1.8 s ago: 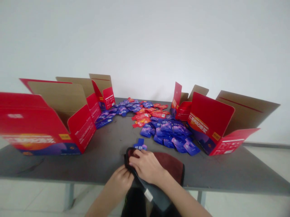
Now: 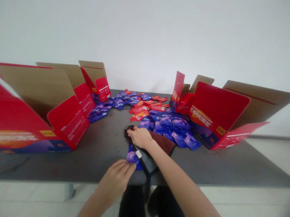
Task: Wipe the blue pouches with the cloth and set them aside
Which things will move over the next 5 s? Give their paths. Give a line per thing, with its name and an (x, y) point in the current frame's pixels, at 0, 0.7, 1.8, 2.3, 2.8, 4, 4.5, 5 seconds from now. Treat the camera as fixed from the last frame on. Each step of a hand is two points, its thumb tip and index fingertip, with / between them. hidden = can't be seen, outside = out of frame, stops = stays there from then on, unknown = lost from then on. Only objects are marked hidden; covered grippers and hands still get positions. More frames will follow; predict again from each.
brown and grey cloth: (152, 151) (153, 154) (157, 166) (157, 170) (154, 155) (151, 168) (152, 167) (154, 172)
blue pouch: (133, 157) (133, 157) (131, 165) (132, 160) (134, 155) (118, 152) (119, 150) (119, 153)
left hand: (126, 172)/(136, 167) (126, 173)/(136, 166) (125, 172)/(135, 169) (126, 173)/(135, 171) (127, 164)/(132, 162) (116, 163)/(118, 153) (111, 164)/(120, 162) (116, 168)/(122, 163)
right hand: (129, 136)/(129, 135) (130, 137)/(131, 137) (128, 150)/(128, 150) (129, 150)/(129, 150) (139, 131)/(138, 131) (126, 144)/(126, 146) (128, 144)/(128, 145) (124, 152)/(125, 152)

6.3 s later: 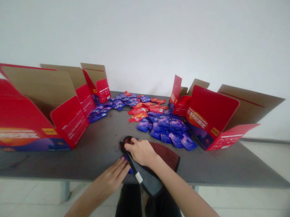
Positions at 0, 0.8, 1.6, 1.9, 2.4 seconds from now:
brown and grey cloth: (154, 166) (149, 152) (147, 158) (153, 163) (158, 140)
blue pouch: (128, 164) (131, 162) (131, 167) (133, 170) (126, 150)
left hand: (116, 174)/(130, 167) (116, 173)/(131, 166) (119, 173)/(132, 167) (121, 173)/(133, 167) (117, 159)/(119, 154)
right hand: (128, 148)/(127, 148) (127, 136)/(127, 136) (128, 140)/(126, 138) (128, 148)/(126, 147) (164, 122)/(157, 127)

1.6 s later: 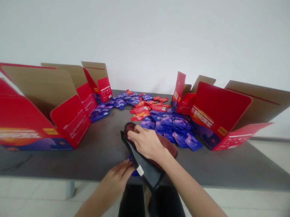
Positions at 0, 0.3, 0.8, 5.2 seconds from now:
brown and grey cloth: (150, 159) (156, 164) (162, 141) hidden
blue pouch: (133, 168) (135, 171) (128, 150) hidden
left hand: (121, 174)/(135, 167) (123, 174)/(136, 168) (119, 160)/(121, 155) (139, 175)/(140, 160)
right hand: (130, 140)/(128, 138) (130, 148)/(129, 147) (168, 122)/(161, 126) unknown

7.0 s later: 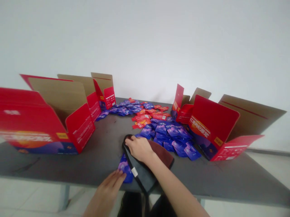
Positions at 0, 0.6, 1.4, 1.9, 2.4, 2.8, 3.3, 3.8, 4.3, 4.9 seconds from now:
brown and grey cloth: (149, 165) (147, 163) (143, 172) (147, 159) (155, 175) (154, 163) (154, 163) (156, 167) (159, 155) (154, 175)
blue pouch: (125, 169) (127, 168) (124, 177) (129, 167) (132, 170) (136, 171) (137, 168) (137, 169) (133, 161) (133, 147)
left hand: (111, 186)/(126, 175) (114, 181)/(129, 174) (115, 180)/(128, 176) (119, 180)/(132, 174) (128, 176)/(138, 174) (127, 177)/(139, 175) (130, 177)/(141, 174) (132, 177)/(143, 175) (127, 171)/(121, 163) (127, 177)/(134, 175)
right hand: (127, 145)/(128, 145) (126, 143)/(127, 143) (124, 148)/(124, 148) (126, 141)/(127, 141) (130, 156)/(131, 155) (135, 142)/(135, 142) (133, 145)/(133, 145) (132, 149)/(133, 150) (160, 130)/(156, 135) (128, 160)/(128, 159)

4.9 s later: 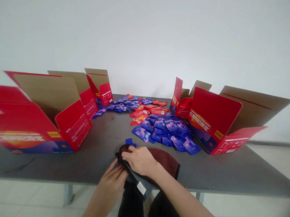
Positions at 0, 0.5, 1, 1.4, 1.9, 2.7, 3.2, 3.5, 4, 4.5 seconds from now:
brown and grey cloth: (152, 171) (148, 172) (145, 156) (150, 152) (151, 168) (161, 149) (200, 156) (212, 166) (231, 175) (230, 181)
blue pouch: (130, 143) (135, 145) (129, 165) (132, 164) (131, 171) (123, 154) (128, 141) (105, 133) (96, 139) (96, 139)
blue pouch: (143, 134) (143, 134) (143, 134) (143, 134) (143, 134) (143, 134) (143, 134) (143, 134) (145, 134) (142, 147)
left hand: (124, 174)/(132, 171) (119, 173)/(128, 173) (122, 171)/(131, 168) (123, 171)/(132, 168) (122, 172)/(132, 170) (105, 166)/(102, 156) (133, 144)/(128, 135) (111, 136)/(108, 129) (139, 134)/(140, 122) (137, 149)/(137, 137)
right hand: (125, 156)/(125, 156) (123, 160)/(122, 160) (126, 139)/(126, 139) (127, 142)/(127, 142) (125, 157)/(124, 157) (163, 125)/(162, 132) (223, 145)/(208, 143) (237, 157)/(220, 150) (261, 168)/(243, 161) (257, 173)/(238, 165)

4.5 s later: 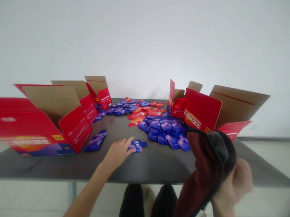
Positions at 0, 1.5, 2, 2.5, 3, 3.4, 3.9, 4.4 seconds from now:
brown and grey cloth: (208, 169) (151, 170) (152, 171) (146, 160) (148, 154) (159, 134) (162, 153) (149, 156)
blue pouch: (136, 146) (133, 145) (136, 146) (131, 166) (131, 155) (132, 148) (131, 157) (128, 160)
left hand: (133, 148)/(133, 138) (125, 176)/(134, 171) (122, 176)/(132, 173) (123, 174)/(134, 168) (131, 172)/(140, 165) (127, 156)/(128, 151) (116, 167)/(121, 161) (121, 170)/(127, 168)
right hand: (227, 159)/(215, 155) (125, 154)/(125, 154) (127, 162)/(126, 163) (127, 144)/(127, 145) (130, 135)/(131, 135) (171, 123)/(165, 125) (165, 132)/(160, 136) (128, 142)/(128, 142)

